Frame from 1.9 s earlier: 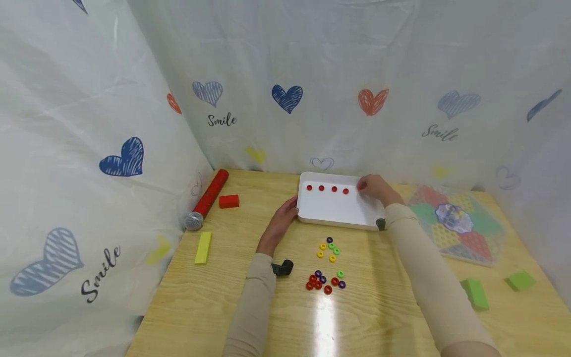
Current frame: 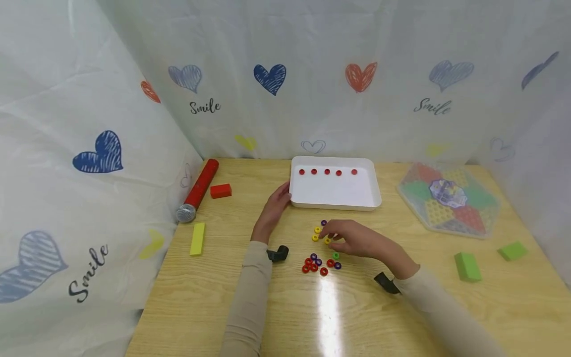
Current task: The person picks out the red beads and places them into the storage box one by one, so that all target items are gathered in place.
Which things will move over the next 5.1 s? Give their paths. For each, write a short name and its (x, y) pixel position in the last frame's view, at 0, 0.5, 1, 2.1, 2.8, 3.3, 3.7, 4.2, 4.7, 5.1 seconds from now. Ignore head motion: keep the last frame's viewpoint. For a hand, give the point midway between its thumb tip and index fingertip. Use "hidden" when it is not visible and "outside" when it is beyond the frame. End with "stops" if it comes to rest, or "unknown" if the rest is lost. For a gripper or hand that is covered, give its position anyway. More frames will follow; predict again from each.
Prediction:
red ring bead: (330, 263) (330, 263) (329, 264) (326, 263) (328, 214) (317, 186) (310, 177) (305, 176) stops
right hand: (323, 244) (323, 262) (322, 265) (321, 266) (323, 218) (313, 189) (306, 178) (303, 179) stops

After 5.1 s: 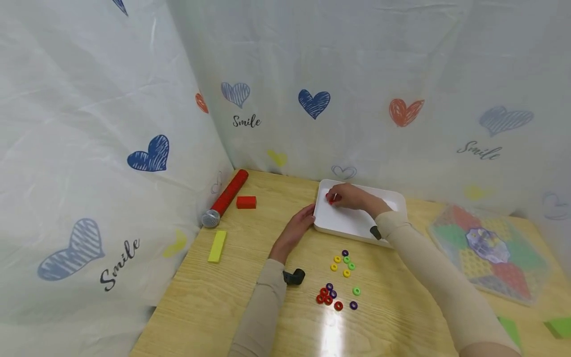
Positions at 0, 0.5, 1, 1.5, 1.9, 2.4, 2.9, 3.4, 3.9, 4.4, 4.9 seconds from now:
red ring bead: (324, 292) (324, 292) (324, 292) (324, 292) (324, 292) (324, 287) (324, 286) (326, 258) (342, 207) (345, 199) (343, 200)
right hand: (328, 203) (332, 198) (327, 236) (321, 284) (323, 291) (321, 293) (321, 292) (321, 263) (338, 210) (340, 200) (340, 201)

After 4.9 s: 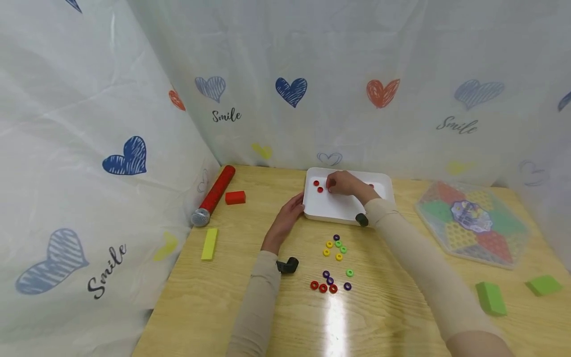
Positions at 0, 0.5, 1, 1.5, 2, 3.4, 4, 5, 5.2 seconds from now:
red ring bead: (314, 285) (314, 285) (314, 285) (310, 283) (306, 282) (341, 189) stops
right hand: (327, 189) (316, 192) (311, 254) (308, 286) (302, 291) (336, 190) (339, 189) (317, 291) (319, 293)

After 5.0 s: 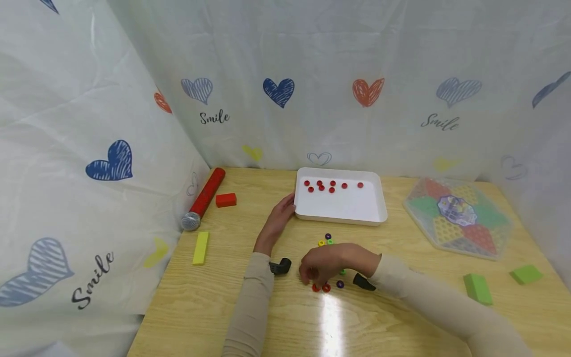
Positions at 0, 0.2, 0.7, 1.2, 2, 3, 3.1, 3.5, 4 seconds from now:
red ring bead: (316, 288) (313, 286) (305, 283) (305, 232) (340, 191) stops
right hand: (311, 289) (313, 291) (304, 290) (302, 236) (339, 192) (337, 187) (330, 190) (314, 263) (329, 291)

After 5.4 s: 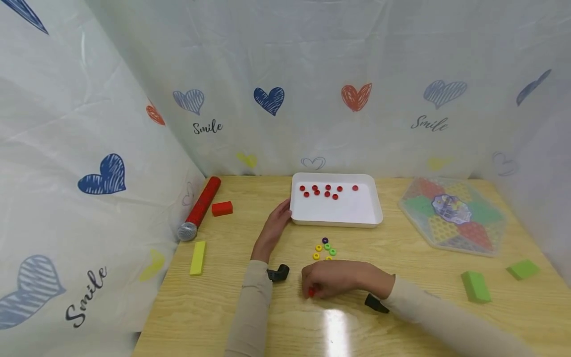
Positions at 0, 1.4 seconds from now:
red ring bead: (310, 292) (348, 198)
right hand: (307, 300) (346, 197)

